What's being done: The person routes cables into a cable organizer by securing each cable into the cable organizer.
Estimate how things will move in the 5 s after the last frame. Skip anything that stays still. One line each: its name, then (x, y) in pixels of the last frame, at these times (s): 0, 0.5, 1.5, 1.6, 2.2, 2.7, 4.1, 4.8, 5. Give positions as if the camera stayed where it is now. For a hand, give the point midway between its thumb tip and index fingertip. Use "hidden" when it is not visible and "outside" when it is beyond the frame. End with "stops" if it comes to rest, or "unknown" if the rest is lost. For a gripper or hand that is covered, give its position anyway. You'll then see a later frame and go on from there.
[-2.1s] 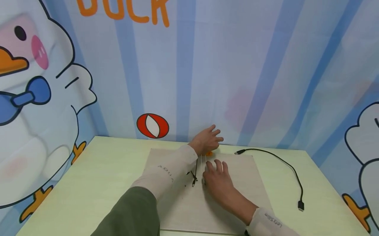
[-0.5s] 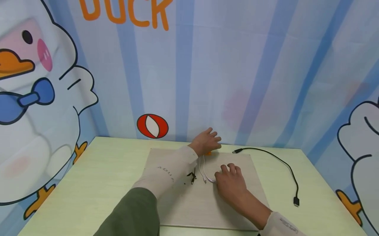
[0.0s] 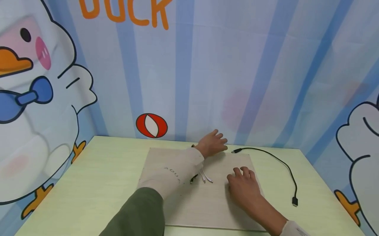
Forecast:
left hand: (218, 147) (225, 149) (238, 151) (239, 151) (242, 151) (246, 150) (248, 152) (254, 152) (254, 149)
right hand: (228, 178) (240, 180) (271, 192) (275, 195) (289, 201) (286, 201) (290, 201) stops

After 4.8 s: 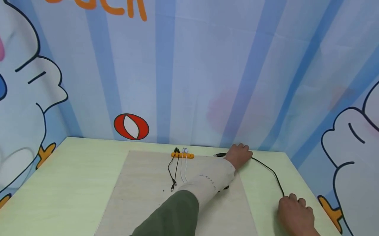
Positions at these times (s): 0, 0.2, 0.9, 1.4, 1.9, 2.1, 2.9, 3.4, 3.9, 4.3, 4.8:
thick black cable: (268, 167) (268, 166) (256, 166) (240, 163) (225, 167) (220, 167) (202, 170) (194, 169) stops
left hand: (240, 155) (241, 152) (235, 147) (222, 145) (208, 147) (203, 148) (189, 148) (189, 148) (190, 145) (193, 145) (193, 144)
right hand: (277, 205) (276, 205) (269, 205) (259, 203) (244, 197) (239, 196) (216, 200) (205, 202) (199, 202) (196, 199) (197, 203)

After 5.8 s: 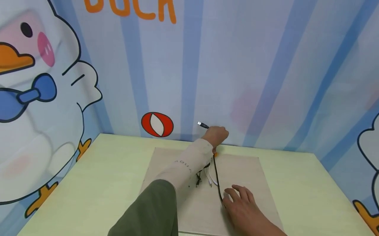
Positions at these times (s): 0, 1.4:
left hand: (215, 143) (198, 142)

